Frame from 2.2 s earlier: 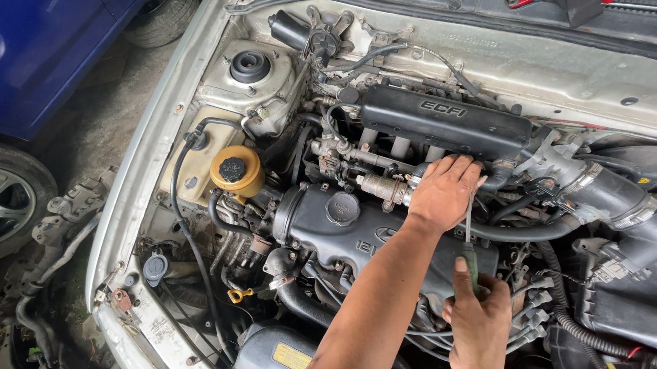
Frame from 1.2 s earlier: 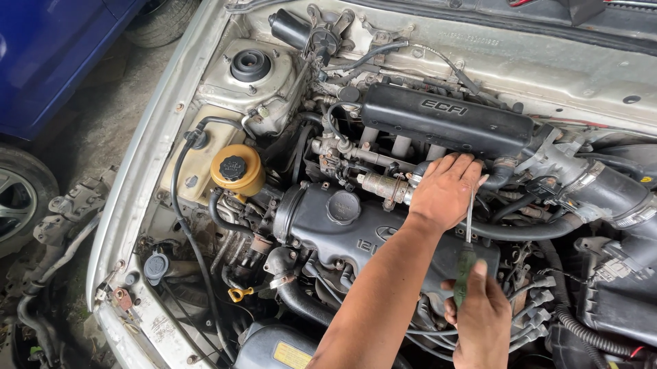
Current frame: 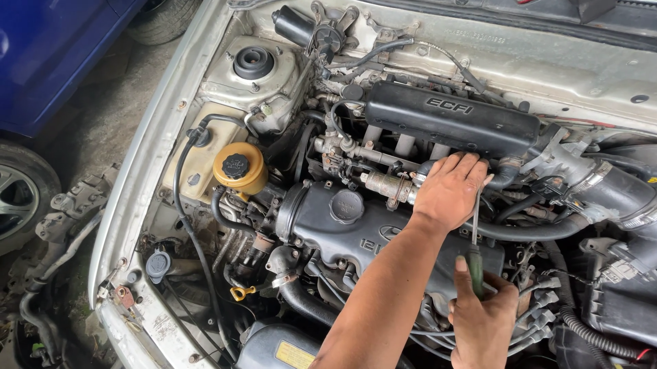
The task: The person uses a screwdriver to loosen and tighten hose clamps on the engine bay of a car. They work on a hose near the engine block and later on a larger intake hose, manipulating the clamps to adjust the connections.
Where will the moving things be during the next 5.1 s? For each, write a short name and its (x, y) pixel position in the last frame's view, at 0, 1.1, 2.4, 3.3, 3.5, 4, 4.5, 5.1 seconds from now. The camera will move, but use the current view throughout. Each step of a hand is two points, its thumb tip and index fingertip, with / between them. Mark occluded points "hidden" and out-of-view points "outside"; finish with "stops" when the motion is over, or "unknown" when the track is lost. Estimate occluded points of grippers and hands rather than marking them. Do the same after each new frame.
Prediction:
green-handled screwdriver: (474, 248) (477, 251) (474, 249) (471, 247) (472, 249) (472, 247) (514, 265) (515, 269)
right hand: (487, 249)/(499, 258) (506, 258)/(513, 266) (497, 253)/(503, 261) (507, 248)/(509, 257) (506, 252)/(509, 260) (516, 251)/(518, 260) (491, 278)/(497, 285) (503, 283)/(494, 289)

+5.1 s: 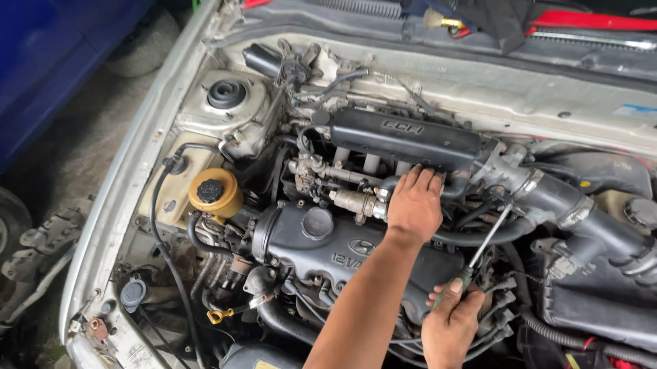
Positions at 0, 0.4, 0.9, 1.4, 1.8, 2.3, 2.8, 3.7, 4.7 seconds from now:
green-handled screwdriver: (470, 268) (500, 260) (507, 257) (509, 254) (506, 254) (501, 252) stops
left hand: (435, 192)/(439, 176) (512, 206)/(519, 164) (517, 198)/(521, 169) (511, 191)/(517, 166) (526, 196)/(519, 170) (513, 190)/(520, 168) stops
right hand: (460, 281)/(455, 288) (507, 275)/(482, 276) (508, 262)/(503, 277) (506, 257)/(503, 275) (504, 252)/(499, 269) (492, 255)/(485, 272) (488, 257)/(480, 272) (496, 256)/(483, 269) (496, 262)/(480, 273)

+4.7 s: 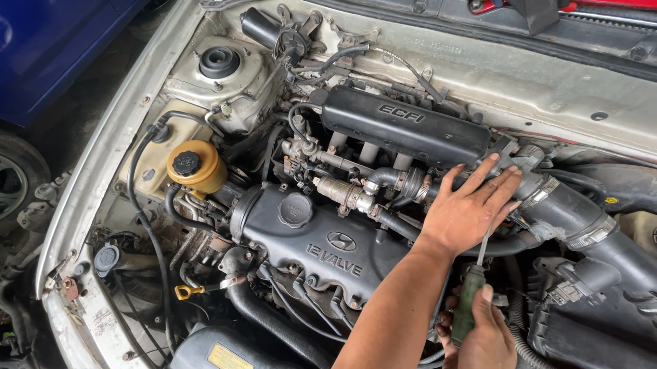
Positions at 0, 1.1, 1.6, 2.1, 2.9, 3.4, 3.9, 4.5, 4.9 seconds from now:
green-handled screwdriver: (477, 270) (479, 269) (477, 268) (476, 268) (475, 267) (475, 266) (542, 311) (565, 323) (569, 325)
left hand: (516, 203)/(518, 177) (517, 203)/(519, 175) (517, 202)/(518, 174) (515, 203)/(519, 175) (516, 202)/(519, 175) (516, 203)/(520, 176) (563, 244)/(566, 183) (611, 260)/(636, 224) (607, 257)/(633, 227)
right hand: (475, 280)/(456, 289) (477, 279)/(455, 285) (479, 276)/(454, 281) (484, 284)/(458, 286) (487, 282)/(457, 282) (485, 282)/(454, 281) (533, 324)/(515, 338) (577, 344)/(541, 336) (575, 332)/(547, 353)

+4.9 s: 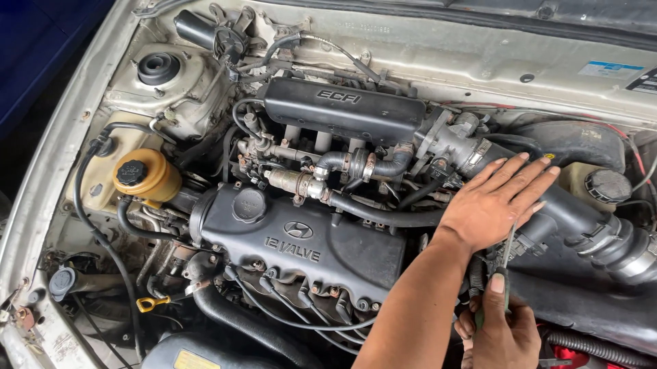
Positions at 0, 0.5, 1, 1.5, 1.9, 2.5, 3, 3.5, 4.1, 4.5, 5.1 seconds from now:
green-handled screwdriver: (502, 272) (494, 267) (499, 271) (488, 271) (496, 275) stops
right hand: (507, 277)/(486, 301) (496, 273)/(477, 298) (476, 308)/(506, 295) (463, 285)/(526, 271) (471, 284)/(514, 290) (500, 292)/(497, 306) (493, 289)/(501, 306) (497, 293)/(497, 305) (499, 291)/(502, 306) (497, 290)/(499, 306) (466, 293)/(512, 288)

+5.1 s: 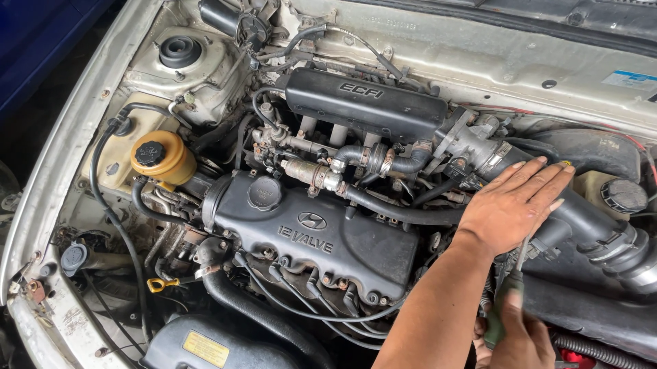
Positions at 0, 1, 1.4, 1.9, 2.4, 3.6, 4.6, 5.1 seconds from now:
right hand: (479, 292)/(526, 290) (495, 289)/(521, 281) (504, 288)/(513, 299) (491, 301)/(524, 308) (463, 299)/(515, 282) (521, 294)/(493, 296) (525, 305)/(512, 306) (525, 311)/(514, 299)

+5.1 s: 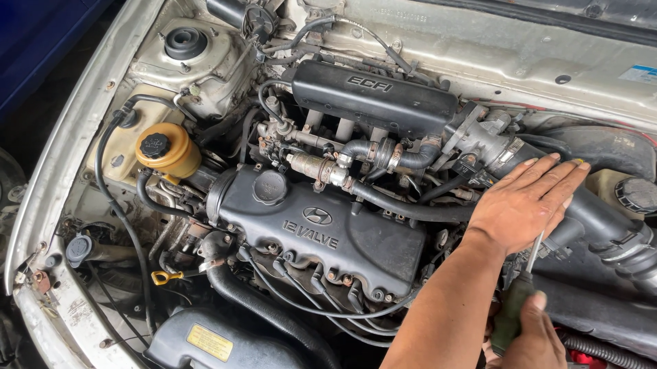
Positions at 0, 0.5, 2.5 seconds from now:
green-handled screwdriver: (526, 277) (524, 277) (443, 311)
left hand: (565, 203)/(583, 169) (563, 203)/(582, 169) (394, 245)/(410, 237)
right hand: (534, 309)/(522, 297) (485, 293)/(531, 291) (437, 326)/(450, 322)

